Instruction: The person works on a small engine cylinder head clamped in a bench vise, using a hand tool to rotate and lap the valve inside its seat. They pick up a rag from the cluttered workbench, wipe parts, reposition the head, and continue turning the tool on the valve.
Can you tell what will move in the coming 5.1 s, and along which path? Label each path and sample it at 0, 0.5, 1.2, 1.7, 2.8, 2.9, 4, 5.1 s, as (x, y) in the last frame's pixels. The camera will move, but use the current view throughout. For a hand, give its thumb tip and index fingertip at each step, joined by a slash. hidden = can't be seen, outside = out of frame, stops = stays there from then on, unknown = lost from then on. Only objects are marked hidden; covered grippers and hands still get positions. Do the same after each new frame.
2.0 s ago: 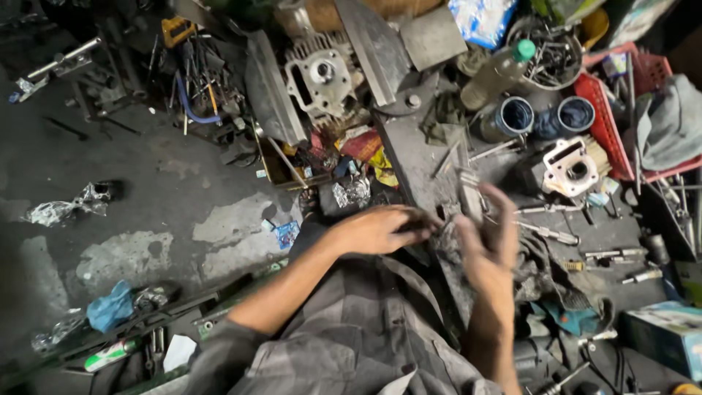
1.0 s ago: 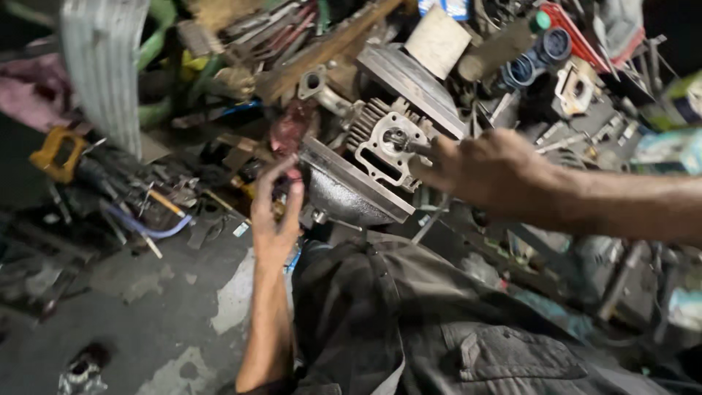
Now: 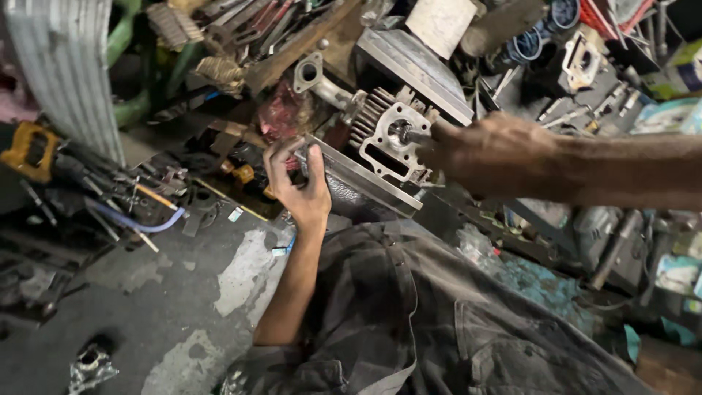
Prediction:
metal T-handle valve seat cutter: (423, 140) (426, 173) (475, 153) (426, 136) (433, 159) (428, 155) stops
left hand: (314, 147)/(299, 141) (311, 140)/(298, 135) (476, 195)/(457, 187) (430, 218)/(410, 196) (421, 212)/(395, 192) (426, 207)/(387, 165) (431, 229)/(409, 221) (433, 223)/(417, 216)
right hand: (457, 167)/(432, 161) (434, 163)/(427, 161) (511, 145)/(477, 127) (437, 168)/(393, 131) (459, 176)/(433, 153) (445, 177)/(423, 152) (459, 176)/(419, 151) (459, 171)/(429, 155)

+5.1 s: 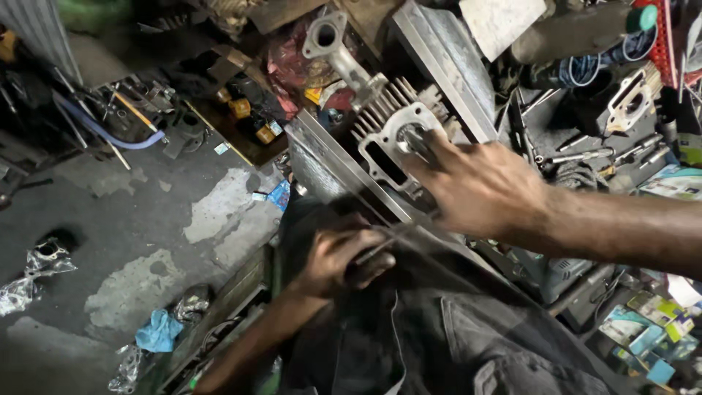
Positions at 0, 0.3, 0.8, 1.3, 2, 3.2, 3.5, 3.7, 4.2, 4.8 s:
metal T-handle valve seat cutter: (426, 165) (460, 149) (478, 155) (444, 160) hidden (457, 166) (468, 171) (464, 174) (437, 177) (618, 254)
left hand: (400, 246)/(388, 229) (514, 109)/(484, 61) (499, 185)/(472, 76) (463, 219)/(454, 204) (511, 87)/(541, 60) (567, 91)/(580, 23) (550, 61)/(547, 14) (450, 211)/(418, 216) (447, 199)/(432, 163) unknown
right hand: (450, 189)/(425, 161) (436, 171)/(435, 132) (545, 178)/(599, 116) (508, 189)/(435, 150) (467, 145)/(449, 124) (443, 157)/(436, 131) (523, 164)/(530, 114) (481, 193)/(481, 137) (443, 185)/(427, 154) (631, 268)/(626, 249)

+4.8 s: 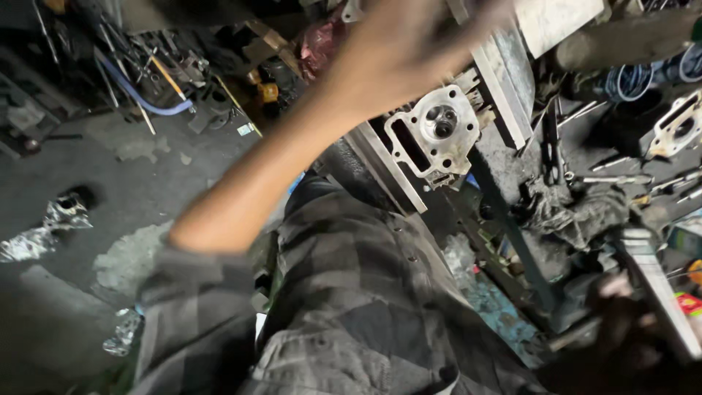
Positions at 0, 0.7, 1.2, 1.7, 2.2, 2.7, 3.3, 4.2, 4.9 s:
metal T-handle valve seat cutter: (653, 283) (518, 228) (509, 237) (507, 234) (516, 211) (541, 184) (593, 189) stops
right hand: (665, 300)/(662, 279) (543, 214)/(548, 212) (529, 231)/(551, 235) (516, 219)/(549, 236) (511, 220)/(522, 204) (523, 195)/(546, 187) (565, 217)/(590, 181) (570, 130)/(567, 118) (392, 273)/(402, 246)

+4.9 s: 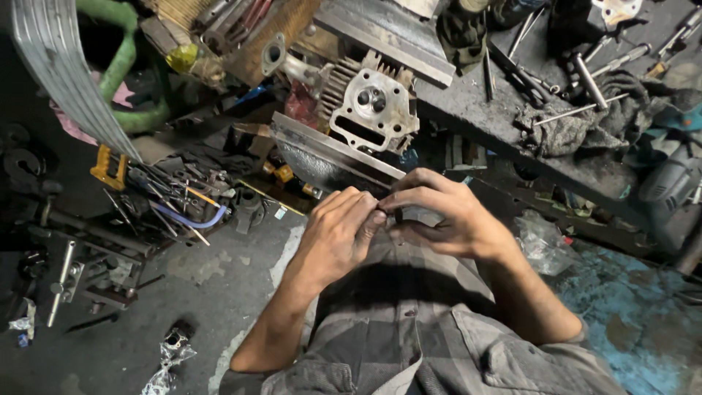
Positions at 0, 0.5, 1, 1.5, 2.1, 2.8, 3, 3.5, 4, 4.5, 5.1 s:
small engine valve: (388, 215) (387, 98) (376, 103) (375, 107) (368, 104) (372, 103) (370, 103) (369, 101) (370, 102) (371, 99) (375, 112)
left hand: (387, 213)/(375, 211) (234, 114)/(252, 124) (276, 106)/(280, 106) (310, 96)/(314, 88) (309, 96)/(318, 94) (311, 94)/(325, 96) (309, 93)/(323, 94) (309, 91)/(320, 90) stops
right hand: (399, 234)/(390, 203) (403, 105)/(421, 102) (385, 107)/(393, 108) (381, 134)/(385, 118) (365, 130)/(368, 113) (376, 136)/(374, 112) (370, 140)/(368, 111) (371, 129)/(368, 111) (378, 137)/(368, 105) (393, 135)/(379, 96) (431, 109)/(426, 73)

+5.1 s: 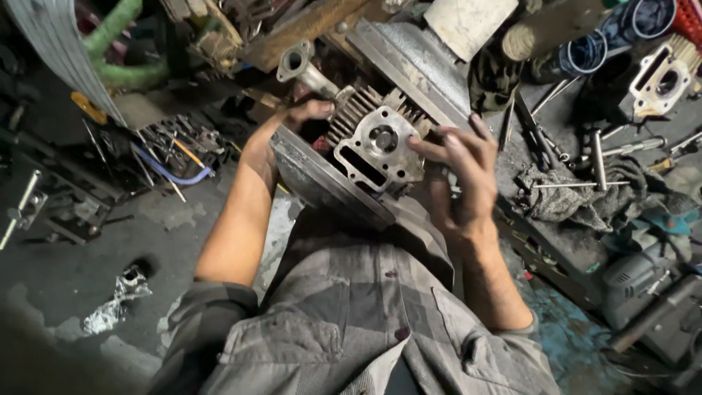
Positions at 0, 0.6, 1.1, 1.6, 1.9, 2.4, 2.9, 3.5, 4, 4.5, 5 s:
left hand: (326, 107)/(330, 97) (328, 106)/(333, 105) (322, 106)/(330, 104) (326, 108)/(333, 116) (330, 111)/(336, 113) (328, 110)/(336, 111) (329, 109)/(335, 114) (329, 105)/(335, 106) (328, 105)/(334, 105) stops
right hand: (438, 171)/(444, 140) (429, 181)/(439, 149) (413, 182)/(410, 145) (435, 178)/(452, 161) (440, 189)/(454, 175) (402, 175)/(422, 130) (452, 182)/(463, 126) (407, 184)/(414, 112) (420, 202)/(424, 119) (396, 184)/(395, 121) (422, 179)/(393, 138)

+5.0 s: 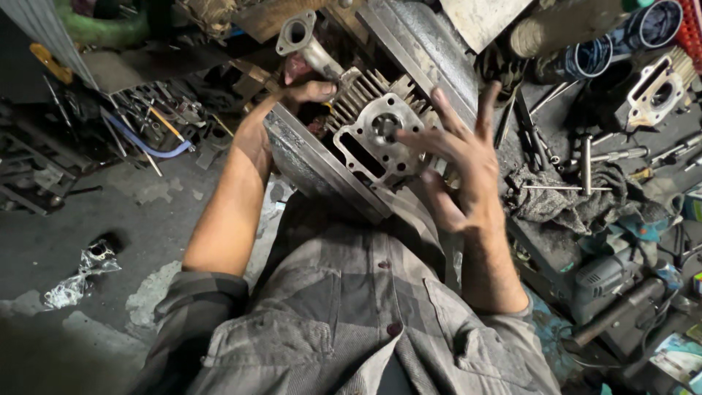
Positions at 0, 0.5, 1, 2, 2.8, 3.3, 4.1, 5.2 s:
small engine valve: (389, 129) (387, 130) (391, 130) hidden (535, 139) (527, 102) (536, 98) (504, 163)
left hand: (325, 84)/(331, 81) (326, 84)/(331, 80) (325, 82)/(331, 77) (306, 64)/(315, 58) (290, 100)/(281, 103) (367, 191)/(370, 143) (374, 141)/(372, 94) (259, 94)/(232, 75)
right hand: (423, 174)/(397, 128) (427, 152)/(426, 110) (447, 165)/(442, 150) (657, 172)/(680, 156) (523, 137)/(525, 132) (514, 104)/(523, 93) (521, 100)/(544, 84) (517, 166)/(532, 166)

